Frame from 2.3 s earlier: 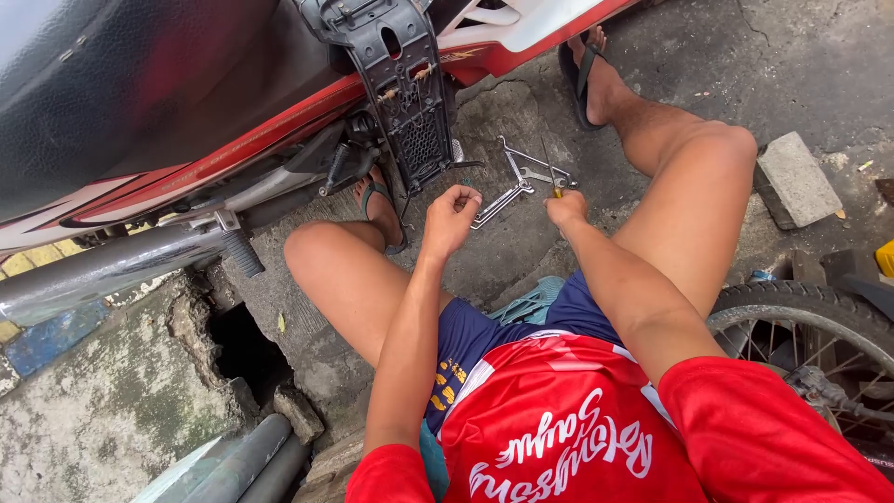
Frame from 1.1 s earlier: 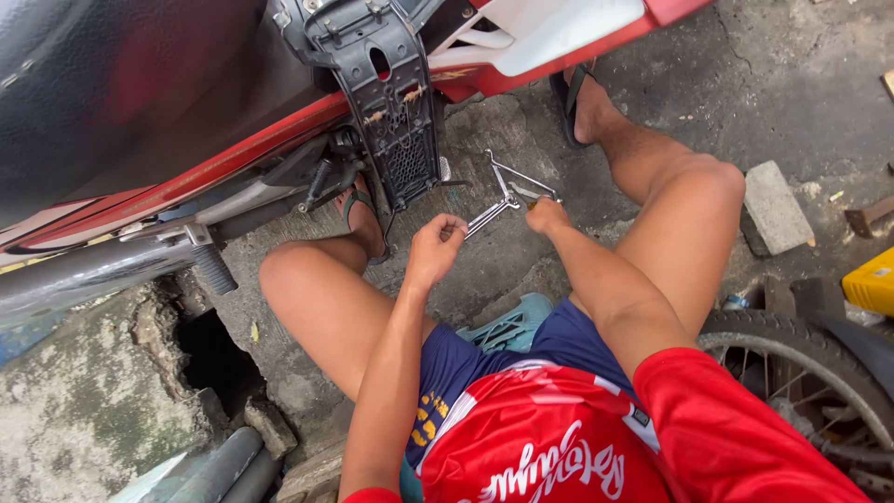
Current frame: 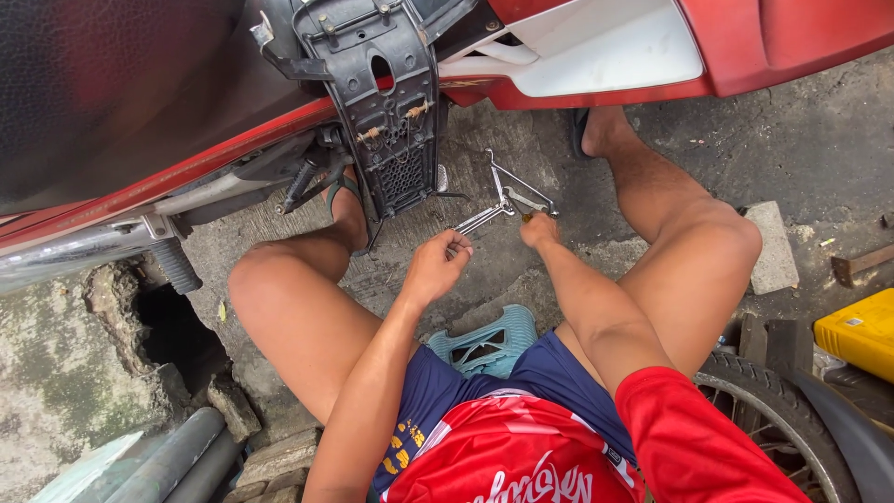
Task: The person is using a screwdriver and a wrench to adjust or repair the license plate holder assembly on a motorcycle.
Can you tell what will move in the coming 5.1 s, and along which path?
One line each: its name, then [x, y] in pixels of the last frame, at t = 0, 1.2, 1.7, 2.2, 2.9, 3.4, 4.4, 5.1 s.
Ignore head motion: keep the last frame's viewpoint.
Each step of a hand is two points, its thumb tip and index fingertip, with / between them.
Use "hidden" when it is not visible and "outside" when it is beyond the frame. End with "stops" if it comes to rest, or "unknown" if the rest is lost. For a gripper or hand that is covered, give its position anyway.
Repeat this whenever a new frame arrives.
yellow-handled screwdriver: [525, 217] [526, 233] [522, 231] [523, 229] [521, 218] [467, 282] [465, 265] [458, 270]
right hand: [529, 226]/[532, 220] [531, 243]/[533, 245] [528, 238]/[531, 241] [527, 241]/[530, 240] [523, 226]/[532, 216] [463, 300]/[466, 300] [509, 206]/[499, 191] [509, 202]/[500, 188]

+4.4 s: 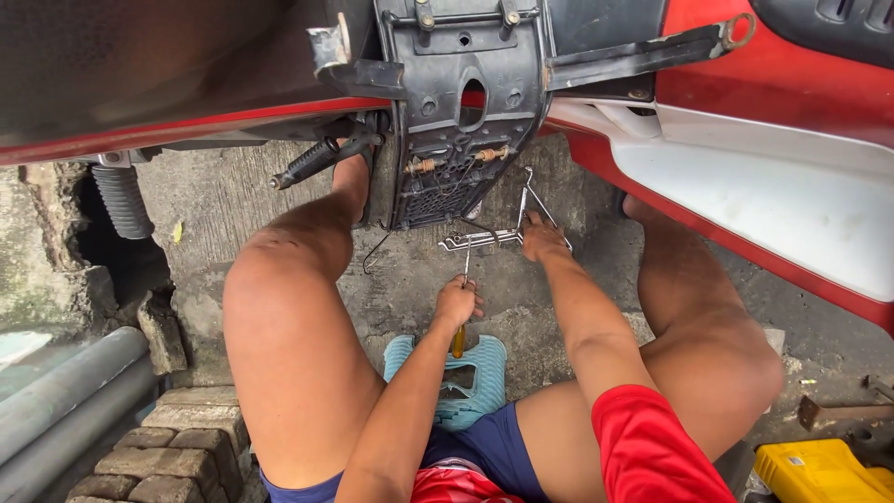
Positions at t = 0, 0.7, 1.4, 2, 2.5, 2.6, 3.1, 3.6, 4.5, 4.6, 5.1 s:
yellow-handled screwdriver: [462, 300] [454, 304] [458, 304] [454, 287] [476, 330] [474, 346] [462, 354] [449, 355] [463, 340] [464, 330] [472, 337]
left hand: [471, 282]/[481, 290] [462, 286]/[471, 291] [470, 288]/[477, 294] [468, 279]/[473, 282] [481, 321]/[492, 317] [479, 350]/[487, 344] [460, 352]/[476, 347] [448, 351]/[462, 357] [462, 328]/[473, 317] [459, 323]/[472, 311] [460, 338]/[473, 321]
right hand: [528, 244]/[523, 222] [531, 243]/[527, 221] [531, 242]/[531, 232] [525, 239]/[518, 223] [470, 370]/[481, 331] [473, 381]/[477, 349] [460, 383]/[472, 376] [446, 381]/[458, 374] [458, 381]/[467, 365] [456, 376]/[466, 361] [470, 364]/[472, 350]

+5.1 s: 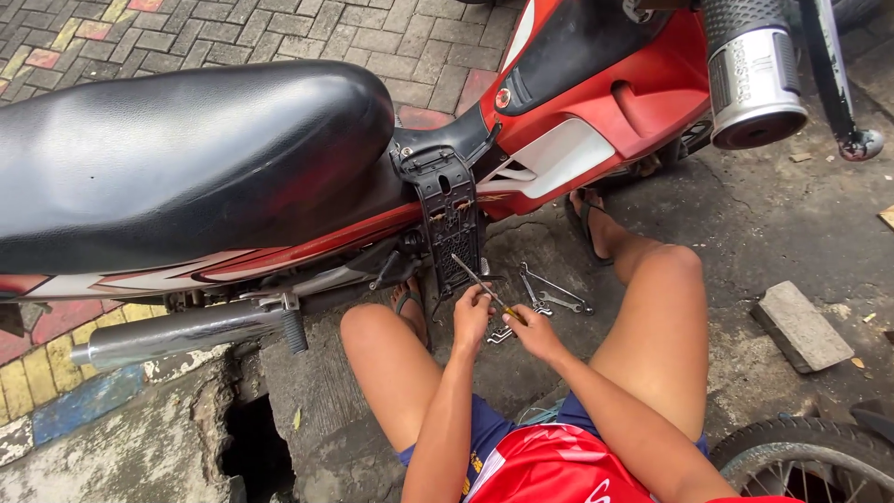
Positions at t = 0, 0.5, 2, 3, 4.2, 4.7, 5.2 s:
yellow-handled screwdriver: [496, 298] [511, 290] [495, 328] [497, 328] [486, 330] stops
left hand: [487, 296]/[491, 286] [462, 290]/[469, 283] [446, 291]/[437, 286] [446, 288]/[443, 283] [451, 298]/[449, 292] stops
right hand: [504, 317]/[504, 316] [526, 300]/[513, 309] [514, 340]/[508, 345] [501, 363]/[501, 341] stops

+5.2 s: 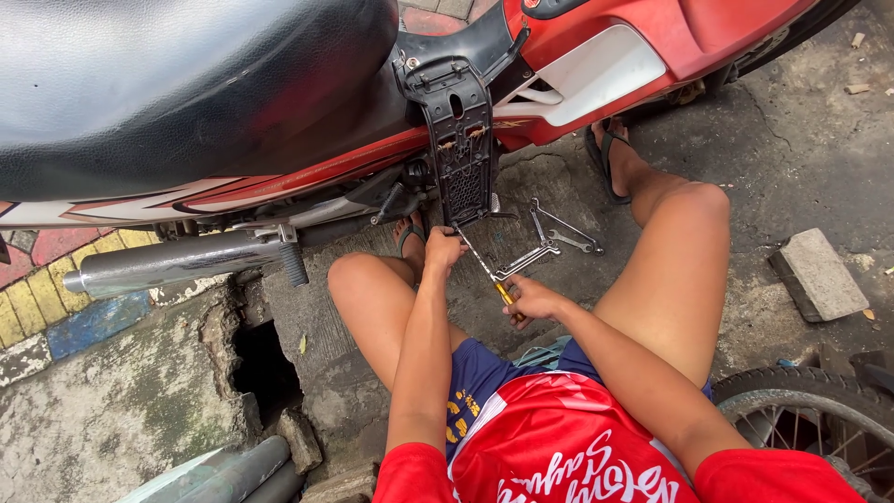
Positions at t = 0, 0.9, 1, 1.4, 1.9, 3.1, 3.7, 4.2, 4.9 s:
left hand: [456, 240]/[451, 233] [456, 238]/[452, 231] [456, 239]/[452, 232] [473, 244]/[458, 241] [474, 242]/[463, 241] [478, 246]/[479, 256] stops
right hand: [504, 310]/[503, 288] [499, 307]/[502, 287] [501, 304]/[506, 285] [492, 304]/[500, 284] [498, 292]/[494, 298] [495, 291]/[489, 310] [493, 296]/[495, 308] [497, 302]/[510, 297] [496, 294]/[493, 294]

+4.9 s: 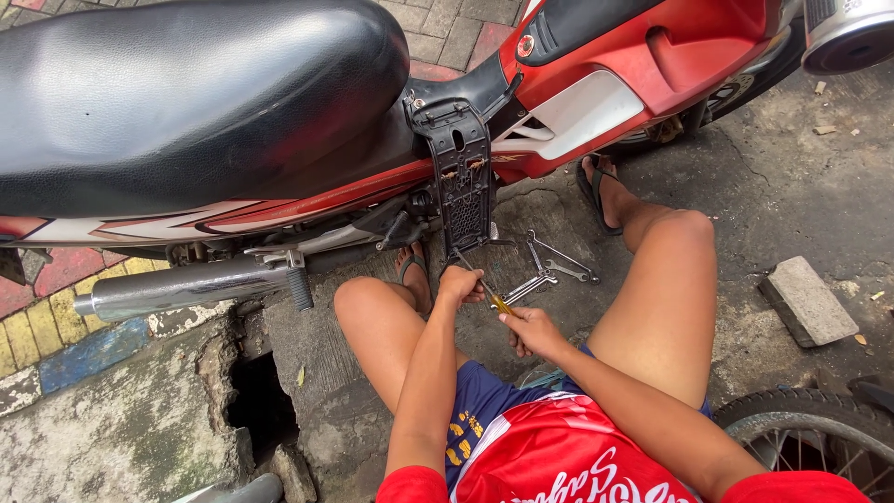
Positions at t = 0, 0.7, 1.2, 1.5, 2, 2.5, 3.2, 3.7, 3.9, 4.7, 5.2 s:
left hand: [481, 271]/[482, 284] [491, 274]/[493, 288] [491, 276]/[490, 288] [490, 272]/[493, 285] [487, 277]/[492, 285] [489, 277]/[488, 282] [490, 280]/[486, 288] [486, 274]/[486, 284] [487, 279]/[481, 290] [489, 277]/[485, 288] [483, 288]/[485, 303]
right hand: [502, 315]/[499, 316] [508, 304]/[498, 316] [500, 312]/[503, 309] [510, 300]/[503, 319] [508, 302]/[505, 328] [506, 326]/[506, 301] [501, 329]/[507, 309] [506, 319]/[502, 328] [499, 337]/[502, 326] [512, 317]/[507, 328] [501, 341]/[510, 326]

